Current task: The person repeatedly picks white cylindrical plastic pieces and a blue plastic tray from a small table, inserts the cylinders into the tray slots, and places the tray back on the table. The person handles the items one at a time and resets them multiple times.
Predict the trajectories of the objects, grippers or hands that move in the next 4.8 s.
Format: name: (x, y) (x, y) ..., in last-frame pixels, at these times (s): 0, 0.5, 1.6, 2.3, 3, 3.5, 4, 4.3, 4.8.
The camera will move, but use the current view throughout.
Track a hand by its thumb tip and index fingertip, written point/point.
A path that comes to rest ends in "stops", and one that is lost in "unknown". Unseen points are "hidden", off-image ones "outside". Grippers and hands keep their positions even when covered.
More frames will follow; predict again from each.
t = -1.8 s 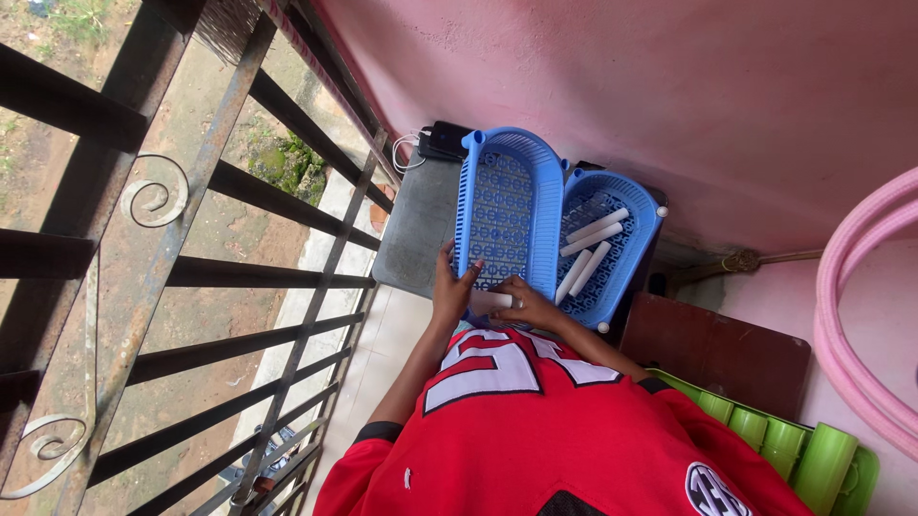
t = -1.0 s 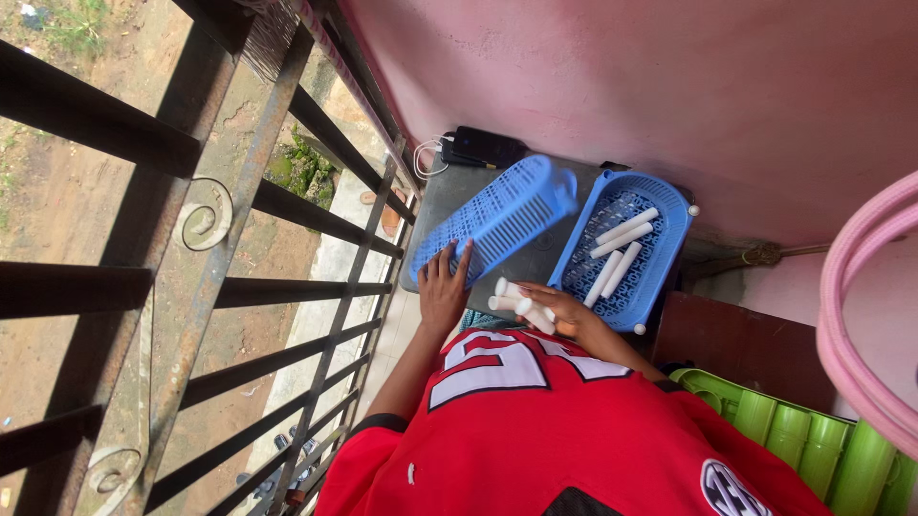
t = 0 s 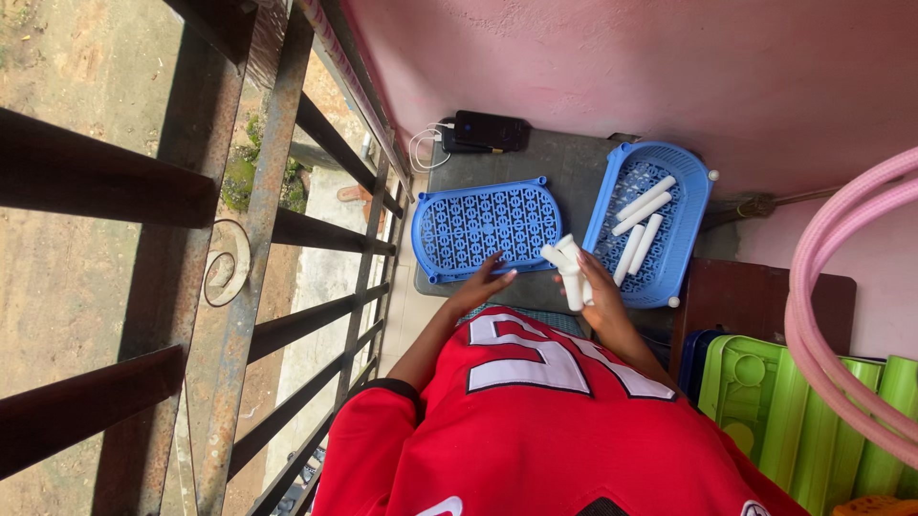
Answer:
blue perforated plastic tray: (486, 229) (494, 229) (494, 229) (494, 229) (457, 228) (469, 247) (482, 253) (488, 265) (498, 262)
white flared plastic tube: (571, 281) (544, 247) (619, 242) (584, 270) (551, 297) (579, 248) (559, 220) (549, 226) (559, 226)
white flared plastic tube: (571, 252) (536, 241) (502, 268) (475, 326) (500, 319) (490, 303) (479, 282) (484, 273) (475, 258)
white flared plastic tube: (555, 258) (525, 235) (481, 238) (450, 302) (473, 290) (472, 270) (458, 239) (479, 222) (507, 235)
left hand: (515, 272)/(505, 247) (538, 253)/(535, 234) (496, 248)/(496, 242) (473, 303)/(472, 294) (500, 291)/(495, 279) (501, 271)/(487, 276) (488, 249)/(481, 258) (506, 233)/(490, 241) (518, 244)/(508, 214)
right hand: (582, 257)/(571, 248) (549, 253)/(550, 240) (611, 249)/(624, 221) (570, 262)/(570, 260) (514, 281)/(519, 285) (573, 200)/(559, 236) (580, 219)/(569, 204) (558, 235)/(556, 212) (567, 237)/(576, 213)

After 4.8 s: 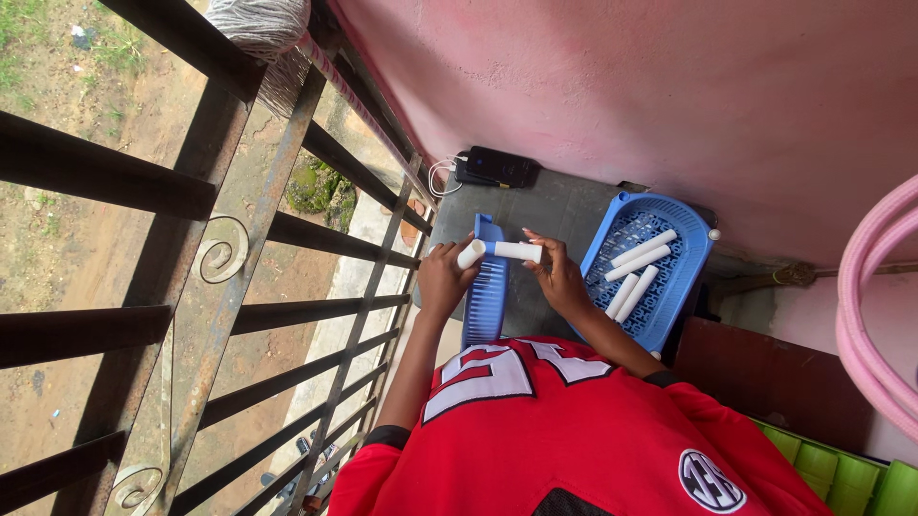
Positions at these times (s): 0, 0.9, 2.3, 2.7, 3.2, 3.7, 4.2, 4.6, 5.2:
white flared plastic tube: (518, 251) (508, 249) (511, 262) (502, 258) (502, 262) stops
white flared plastic tube: (441, 272) (422, 242) (430, 250) (428, 248) (431, 250) (435, 253) stops
left hand: (479, 264)/(473, 235) (470, 256)/(465, 240) (475, 266)/(469, 255) (471, 268)/(469, 254) (477, 258)/(462, 258) (475, 266)/(470, 256) (482, 266)/(477, 256) stops
right hand: (525, 262)/(536, 241) (513, 268)/(524, 241) (507, 283)/(518, 255) (505, 255)/(505, 257) (493, 271)/(507, 258) (503, 256)/(503, 275) (498, 264)/(512, 256) (503, 259)/(512, 278) (506, 265)/(518, 272)

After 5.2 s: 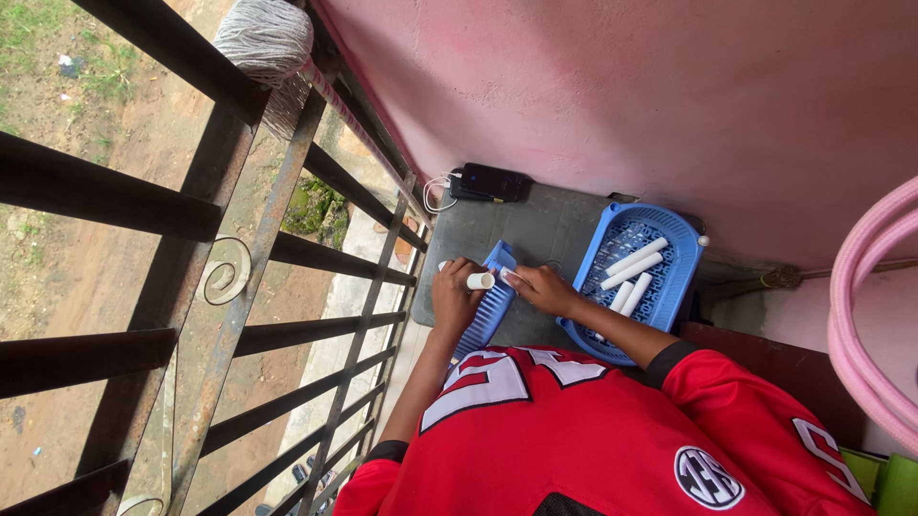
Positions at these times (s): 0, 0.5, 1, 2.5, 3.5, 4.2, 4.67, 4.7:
blue perforated plastic tray: (486, 302) (486, 304) (482, 303) (477, 299) (470, 312) (467, 292) (442, 272) (444, 271)
white flared plastic tube: (511, 277) (512, 278) (504, 270) (491, 251) hidden (480, 238) (432, 197) (432, 196)
white flared plastic tube: (445, 267) (440, 266) hidden hidden (472, 262) (500, 219) (487, 287) (487, 286)
white flared plastic tube: (479, 281) (479, 278) (473, 275) (440, 252) (407, 273) (429, 313) (408, 264) (407, 262)
left hand: (491, 279)/(483, 275) (483, 283)/(480, 272) (483, 273)/(476, 268) (456, 247)/(447, 254) (436, 257)/(440, 257) (456, 310)/(449, 320) (431, 259)/(436, 262) (431, 258)/(436, 261)
right hand: (508, 279)/(519, 286) (505, 287)/(524, 280) (503, 273)/(514, 289) (492, 243)/(498, 237) (478, 273)/(468, 248) (497, 224)/(506, 195) (493, 288)/(491, 263) (493, 289)/(490, 265)

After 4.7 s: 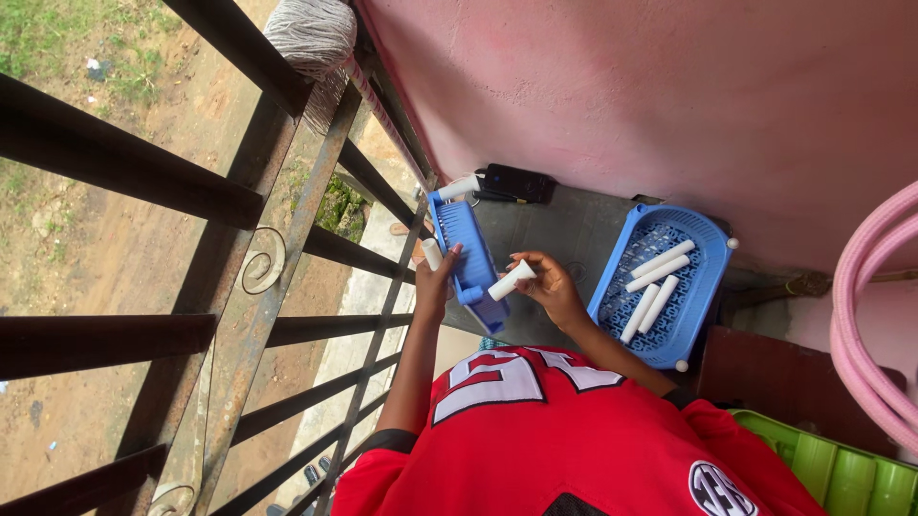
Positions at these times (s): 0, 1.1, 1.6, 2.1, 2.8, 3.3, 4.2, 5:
blue perforated plastic tray: (468, 264) (526, 290) (528, 304) (526, 299) (526, 301) (514, 295) (525, 302) (521, 303)
white flared plastic tube: (459, 188) (535, 219) (531, 232) (524, 224) (516, 225) (490, 221) (503, 234) (502, 233)
white flared plastic tube: (512, 280) (554, 310) (565, 326) (560, 316) (556, 314) (542, 286) (558, 305) (558, 308)
white flared plastic tube: (432, 254) (497, 306) (508, 340) (501, 326) (520, 341) (507, 317) (517, 339) (514, 335)
left hand: (456, 250)/(460, 254) (526, 307)/(510, 269) (540, 346)/(522, 300) (528, 322)/(527, 310) (543, 331)/(535, 315) (526, 307)/(516, 294) (543, 330)/(533, 309) (540, 329)/(532, 311)
right hand: (519, 282)/(516, 258) (566, 314)/(566, 291) (577, 332)/(581, 310) (569, 323)/(576, 301) (566, 335)/(568, 293) (764, 287)/(792, 268) (565, 312)/(565, 288) (563, 316)/(567, 294)

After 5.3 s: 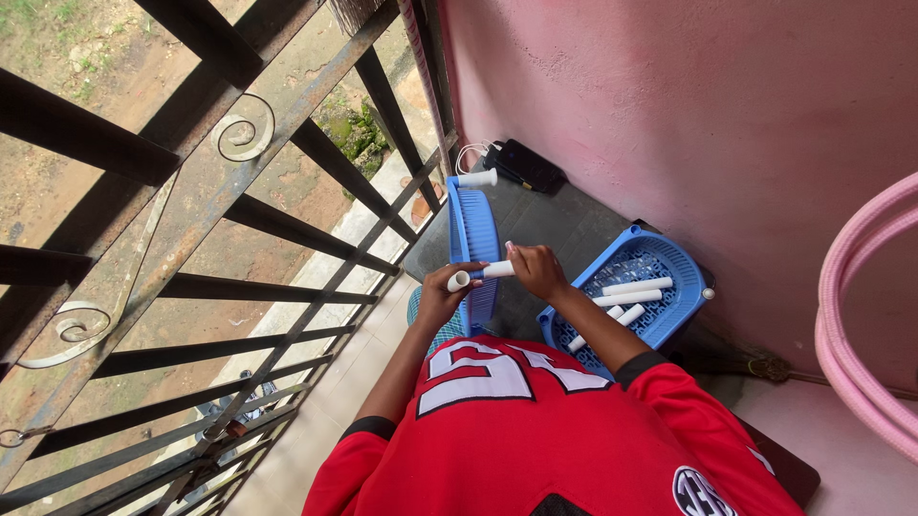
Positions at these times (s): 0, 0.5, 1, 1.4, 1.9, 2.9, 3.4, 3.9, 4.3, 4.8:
white flared plastic tube: (478, 179) (493, 182) (480, 181) (482, 187) (485, 186) (487, 186) (489, 177) (474, 171) (467, 154) (434, 256)
white flared plastic tube: (499, 268) (496, 268) (501, 265) (501, 269) (505, 270) (502, 274) (527, 256) (491, 238) (481, 188) (425, 174)
white flared plastic tube: (458, 281) (453, 275) (453, 276) (462, 279) (466, 280) (466, 282) (473, 273) (532, 260) (557, 256) (526, 267)
left hand: (483, 285)/(484, 268) (481, 281)/(477, 258) (481, 282)/(476, 253) (490, 289)/(484, 256) (494, 289)/(489, 257) (492, 291)/(490, 259) (487, 278)/(485, 264) (475, 263)/(440, 224) (484, 266)/(474, 258) (434, 217)/(439, 227)
right hand: (512, 247)/(511, 258) (508, 259)/(513, 261) (505, 263)/(514, 255) (517, 246)/(520, 258) (519, 252)/(522, 259) (511, 247)/(517, 266) (471, 297)/(469, 259) (550, 251)/(541, 240) (573, 261)/(562, 253) (531, 277)/(525, 261)

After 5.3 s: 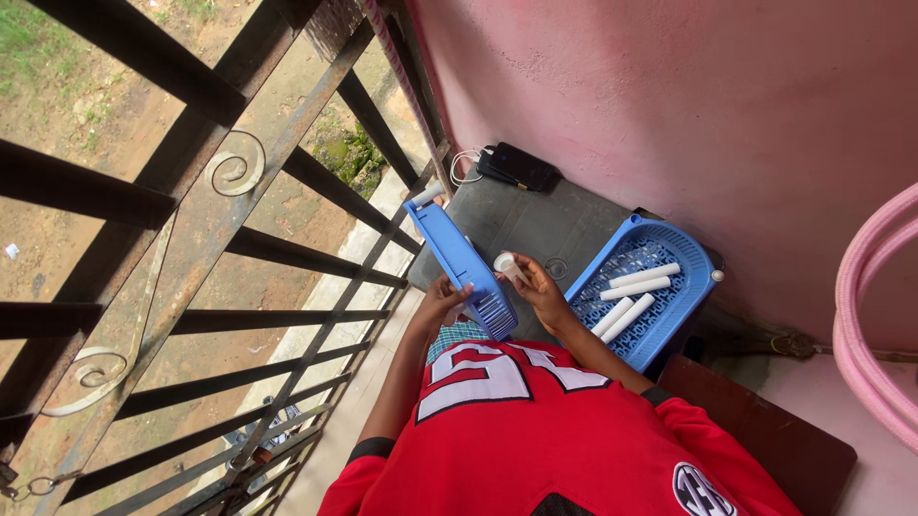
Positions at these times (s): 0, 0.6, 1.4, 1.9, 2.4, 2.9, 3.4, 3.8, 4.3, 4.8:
white flared plastic tube: (454, 269) (488, 272) hidden hidden hidden hidden hidden hidden hidden hidden
white flared plastic tube: (427, 195) (453, 205) (471, 199) (478, 200) (486, 201) (484, 203) (486, 204) (491, 203) (501, 206) (492, 207)
white flared plastic tube: (512, 269) (532, 254) (494, 246) (494, 258) (491, 270) (488, 272) (484, 275) (485, 279) (494, 282) (482, 285)
left hand: (469, 288)/(465, 279) (435, 244)/(449, 235) (459, 252)/(456, 223) (467, 268)/(469, 250) (471, 275)/(466, 258) (459, 273)/(468, 261) (457, 271)/(463, 261) (460, 275)/(470, 264) (471, 277)/(474, 265) (456, 280)/(462, 266)
right hand: (514, 280)/(509, 259) (527, 251)/(525, 223) (502, 257)/(507, 237) (504, 266)/(511, 243) (498, 271)/(505, 264) (496, 275)/(501, 265) (490, 290)/(496, 264) (493, 283)/(501, 275) (493, 286)/(502, 283) (486, 304)/(498, 275)

